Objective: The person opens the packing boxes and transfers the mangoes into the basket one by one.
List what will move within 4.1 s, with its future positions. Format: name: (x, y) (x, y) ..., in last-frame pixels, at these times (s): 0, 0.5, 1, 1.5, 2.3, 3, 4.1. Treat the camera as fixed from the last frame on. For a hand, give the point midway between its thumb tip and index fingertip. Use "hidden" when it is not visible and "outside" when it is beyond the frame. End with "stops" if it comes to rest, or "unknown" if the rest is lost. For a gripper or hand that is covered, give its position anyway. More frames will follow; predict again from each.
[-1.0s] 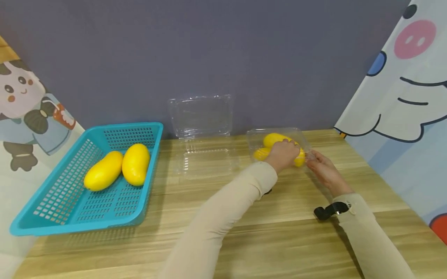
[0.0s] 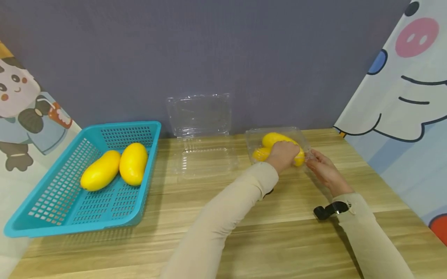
left hand: (296, 159) (297, 159) (299, 159) (296, 157) (278, 151) (275, 130) unknown

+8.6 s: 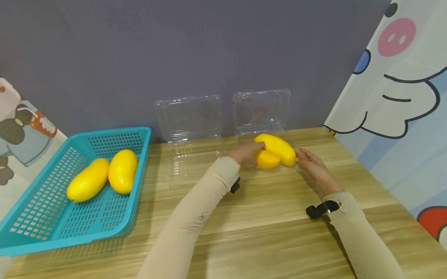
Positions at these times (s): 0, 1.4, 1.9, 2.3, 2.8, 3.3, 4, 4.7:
small orange-yellow mango: (265, 159) (259, 144) (246, 142) (233, 149) (210, 147) (181, 150) (140, 149) (112, 153)
left hand: (265, 160) (258, 145) (244, 145) (231, 151) (208, 150) (180, 152) (140, 151) (110, 155)

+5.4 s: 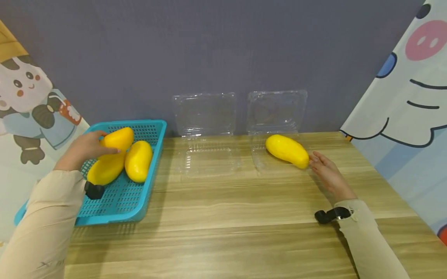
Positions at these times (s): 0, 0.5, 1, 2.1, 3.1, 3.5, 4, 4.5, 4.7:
small orange-yellow mango: (117, 141) (118, 139) (121, 142) (125, 150) stops
left hand: (111, 143) (114, 140) (119, 146) (124, 151) (126, 131) (143, 121) (173, 118) (198, 123) (207, 126)

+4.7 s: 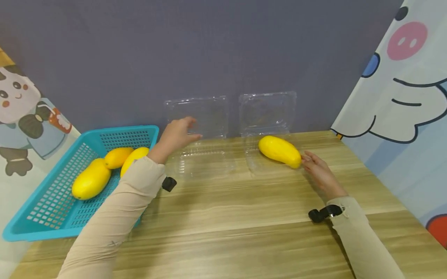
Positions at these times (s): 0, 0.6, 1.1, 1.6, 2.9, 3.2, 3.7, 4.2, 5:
long yellow mango: (280, 150) (280, 150) (280, 150) (280, 150) (283, 153) (283, 152) (282, 152) (276, 144) (247, 142)
left hand: (199, 129) (224, 134) (250, 143) (262, 145) (281, 149) (277, 148) (277, 149) (269, 144) (237, 143)

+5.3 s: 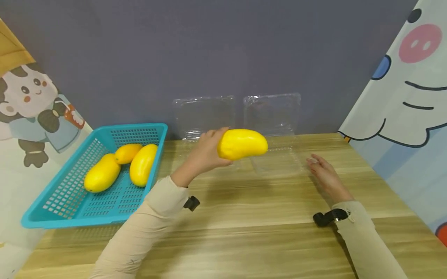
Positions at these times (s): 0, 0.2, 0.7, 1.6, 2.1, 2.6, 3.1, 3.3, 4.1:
long yellow mango: (242, 144) (231, 145) (195, 148) (137, 164) (118, 176) (115, 190) (118, 194) (118, 196) hidden
left hand: (232, 146) (221, 146) (189, 152) (132, 170) (113, 182) (105, 195) (107, 199) (107, 200) unknown

